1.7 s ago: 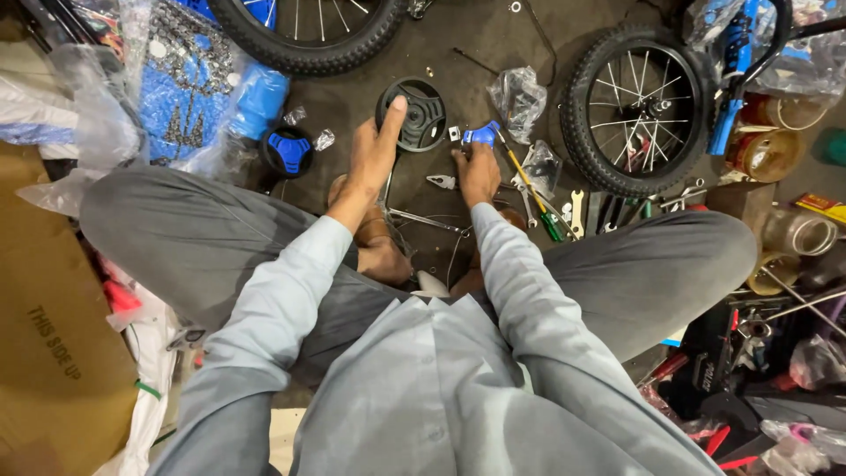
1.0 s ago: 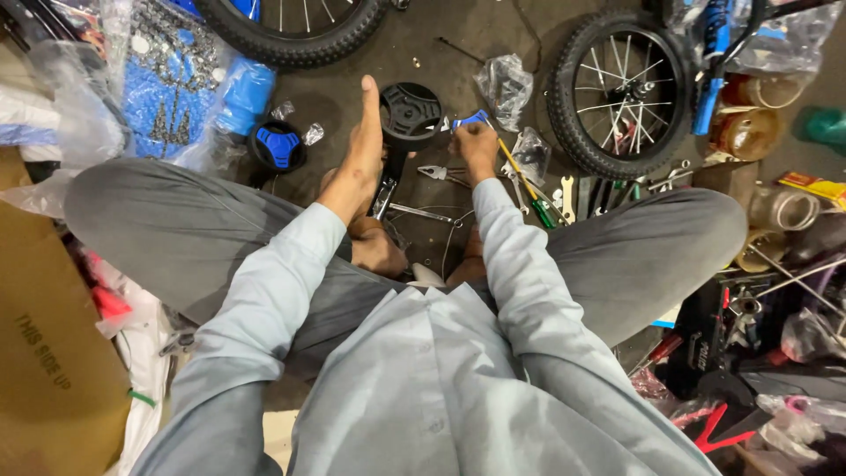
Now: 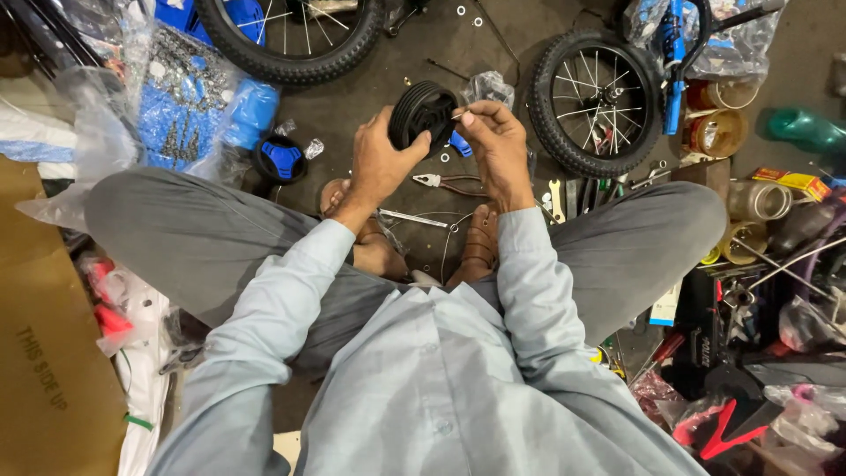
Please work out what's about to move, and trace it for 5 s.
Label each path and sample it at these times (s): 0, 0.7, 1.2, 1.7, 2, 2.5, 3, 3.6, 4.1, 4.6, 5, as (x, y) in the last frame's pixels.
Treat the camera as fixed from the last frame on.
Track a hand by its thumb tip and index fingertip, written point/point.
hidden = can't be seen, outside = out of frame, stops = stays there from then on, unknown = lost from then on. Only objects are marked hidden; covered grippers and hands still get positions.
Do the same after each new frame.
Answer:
black training wheel with metal bracket: (423, 116) (402, 114) (410, 118) (414, 121) (417, 119) (424, 130) (431, 130) (432, 137) (430, 143) (436, 141) (436, 139)
small metal washer: (444, 157) (444, 157) (431, 138) (418, 118) (422, 121) (428, 125) (434, 130) hidden hidden (438, 142) (435, 140)
thin metal cotter pin: (457, 114) (452, 97) (450, 87) hidden hidden hidden (447, 120) hidden hidden hidden (454, 117)
left hand: (426, 134)/(406, 117) (373, 94)/(386, 135) (382, 97)/(407, 122) (393, 98)/(410, 131) (397, 102)/(411, 129) (417, 115)/(415, 128) (420, 121)/(419, 135) (423, 127)/(415, 148) (419, 125)/(415, 148) (417, 122)/(421, 148) (410, 118)/(419, 144)
right hand: (467, 116)/(471, 108) (450, 162)/(458, 151) (450, 93)/(451, 87) (424, 133)/(418, 119) (434, 130)/(436, 115) (431, 139)/(429, 121) (453, 120)/(453, 110) (441, 131)/(445, 125) (438, 135)/(440, 128) (498, 98)/(504, 90) (463, 111)/(466, 103)

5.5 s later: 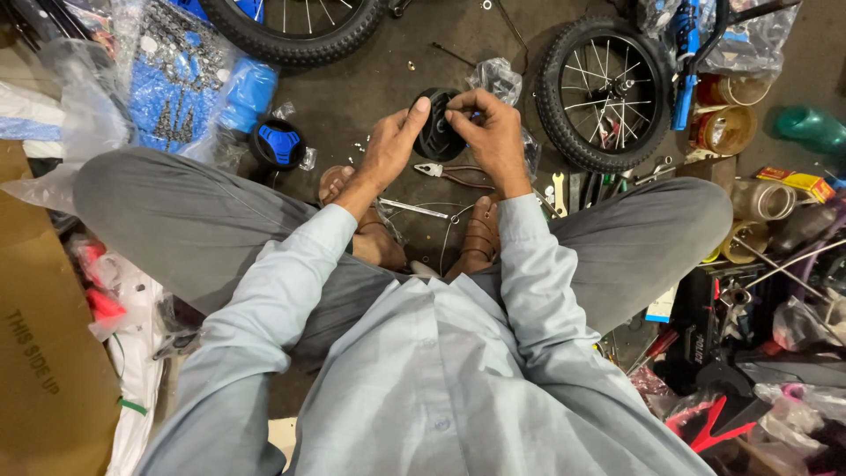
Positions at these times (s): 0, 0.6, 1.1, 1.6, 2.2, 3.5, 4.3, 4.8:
black training wheel with metal bracket: (439, 124) (437, 131) (430, 136) (428, 130) (425, 107) (431, 125) stops
pliers with dark red handles: (447, 172) (447, 172) (447, 172) (447, 172) (447, 172) (473, 134) (473, 120) (480, 121)
small metal washer: hidden hidden (429, 136) (427, 130) (425, 107) hidden hidden hidden
left hand: (421, 102)/(424, 133) (418, 100)/(425, 137) (416, 97)/(421, 144) (415, 93)/(416, 133) (418, 89)/(429, 107) (429, 117)/(432, 121) (432, 125)/(433, 123) (430, 124)/(432, 120)
right hand: (449, 113)/(452, 106) (445, 123)/(445, 112) (439, 127)/(437, 113) (441, 122)/(438, 110) (460, 188)/(466, 155) (495, 167)/(474, 111) (495, 170)/(477, 110) (500, 162)/(487, 101)

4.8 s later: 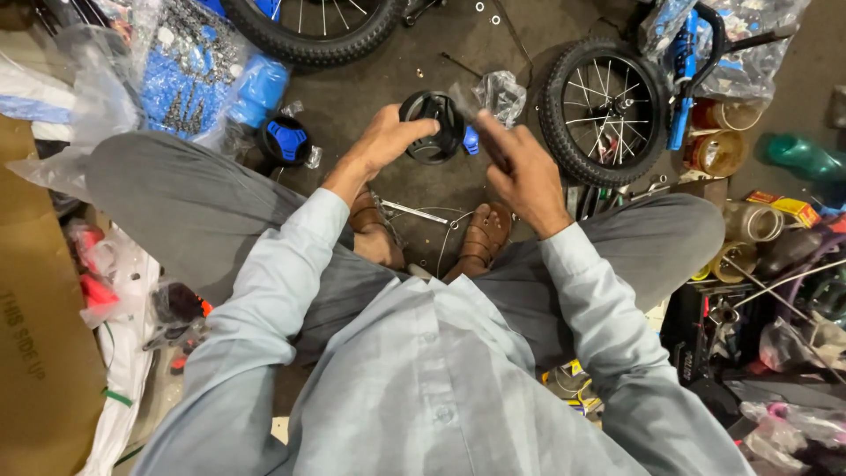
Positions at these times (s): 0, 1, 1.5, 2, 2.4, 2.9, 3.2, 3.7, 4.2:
black training wheel with metal bracket: (431, 127) (429, 112) (433, 110) (428, 98) (431, 102) (433, 120) (433, 102) (434, 103) (430, 93)
pliers with dark red handles: (480, 127) (479, 140) (475, 133) (471, 126) (473, 122) (463, 139) (469, 196) (533, 113) (504, 149)
small metal washer: hidden (432, 116) hidden hidden hidden hidden (436, 106) (437, 106) (431, 96)
left hand: (430, 129)/(432, 125) (433, 134)/(433, 106) (434, 126)/(418, 95) (429, 120)/(405, 95) (434, 133)/(405, 98) (436, 145)/(412, 106) (433, 126)/(426, 91) (430, 107)/(431, 102) (416, 87)/(419, 85)
right hand: (497, 167)/(487, 108) (479, 177)/(492, 179) (489, 172)/(493, 147) (482, 163)/(489, 143) (483, 152)/(498, 137) (490, 152)/(506, 145) (486, 214)/(499, 202) (547, 160)/(535, 122) (502, 171)/(505, 162)

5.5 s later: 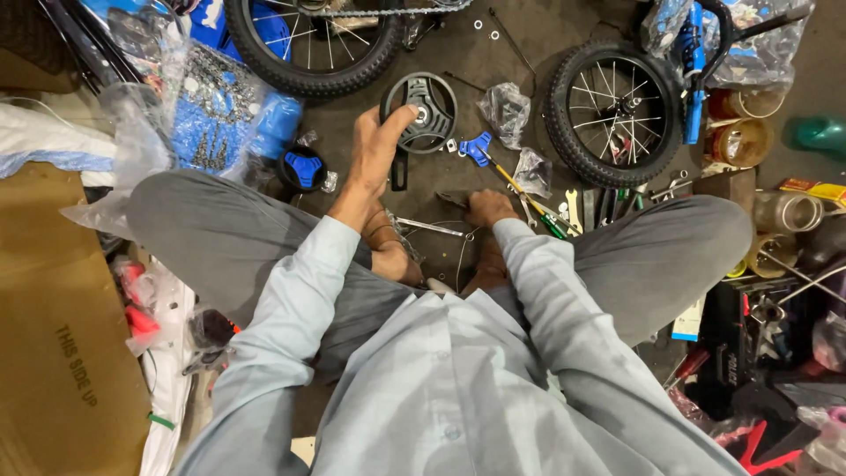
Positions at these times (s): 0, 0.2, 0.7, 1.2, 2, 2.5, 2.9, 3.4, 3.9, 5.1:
black training wheel with metal bracket: (419, 112) (421, 114) (440, 137) (433, 125) (431, 131) (427, 125) (426, 127) (418, 118) stops
pliers with dark red handles: (463, 200) (466, 188) (471, 185) (471, 185) (471, 185) (471, 185) (471, 185) (471, 185) (471, 190) (492, 117)
small metal washer: (422, 115) (424, 117) (442, 139) (433, 125) (431, 132) (428, 126) (426, 127) (420, 120) stops
left hand: (413, 110)/(420, 113) (415, 109)/(421, 115) (435, 131)/(444, 134) (429, 120)/(432, 121) (422, 132)/(424, 123) (418, 129)/(426, 118) (419, 129)/(425, 117) (416, 126)/(411, 107) stops
right hand: (470, 212)/(474, 203) (463, 200)/(470, 187) (450, 109)/(437, 95) (465, 118)/(455, 101) (461, 120)/(453, 100) (454, 113)/(447, 91) (451, 113)/(443, 92) (466, 200)/(482, 182) (475, 210)/(487, 199) (467, 141)/(470, 137)

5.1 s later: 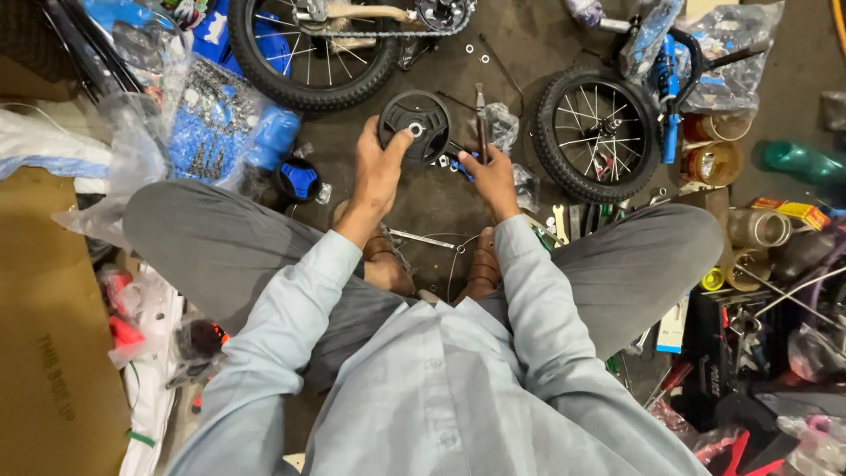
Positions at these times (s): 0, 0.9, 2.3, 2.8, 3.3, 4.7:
black training wheel with metal bracket: (414, 127) (419, 137) (438, 143) (433, 138) (432, 140) (420, 186)
pliers with dark red handles: (482, 132) (511, 123) (512, 172) (528, 165) (521, 171) (520, 199)
left hand: (407, 135)/(401, 123) (416, 143)/(406, 132) (438, 155)/(421, 134) (433, 148)/(415, 132) (434, 148)/(414, 135) (412, 146)/(418, 157)
right hand: (459, 156)/(462, 153) (506, 152)/(511, 145) (486, 206)/(474, 217) (504, 195)/(488, 206) (496, 204)/(475, 204) (489, 236)/(499, 234)

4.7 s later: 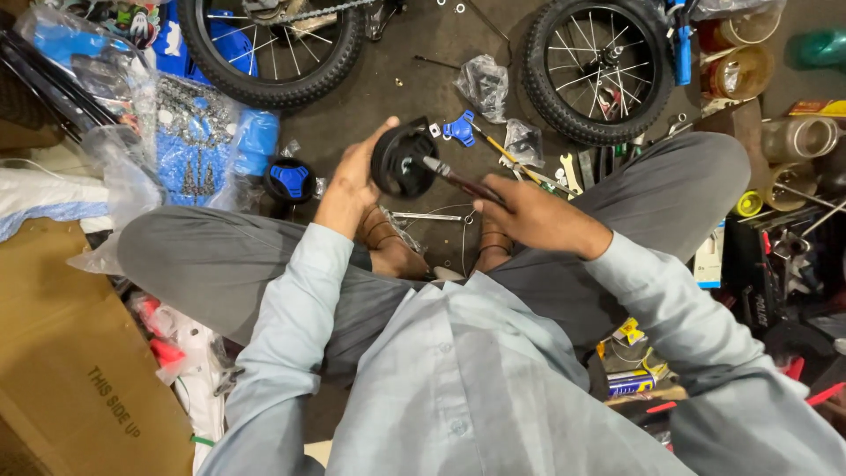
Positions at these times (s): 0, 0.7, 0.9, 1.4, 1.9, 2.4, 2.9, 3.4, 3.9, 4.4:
black training wheel with metal bracket: (404, 161) (419, 170) (414, 172) (422, 151) (431, 152) (434, 152) (417, 142) (418, 130) (421, 134) (421, 144)
pliers with dark red handles: (461, 180) (470, 187) (465, 186) (448, 164) (451, 170) (454, 178) (450, 188) (465, 147) (465, 115) (449, 89)
left hand: (387, 120)/(398, 130) (413, 133)/(417, 157) (415, 131)/(413, 164) (408, 123)/(424, 128) (413, 121)/(430, 131) (421, 122)/(434, 134) (409, 114)/(423, 109) (398, 108)/(416, 102) (402, 109)/(421, 99) (413, 112)/(428, 119)
right hand: (478, 206)/(490, 202) (483, 213)/(498, 204) (478, 213)/(493, 206) (456, 177)/(463, 190) (460, 173)/(464, 188) (469, 171)/(466, 189) (478, 188)/(463, 207) (445, 180)/(453, 181) (448, 142)/(453, 130) (444, 137)/(446, 122)

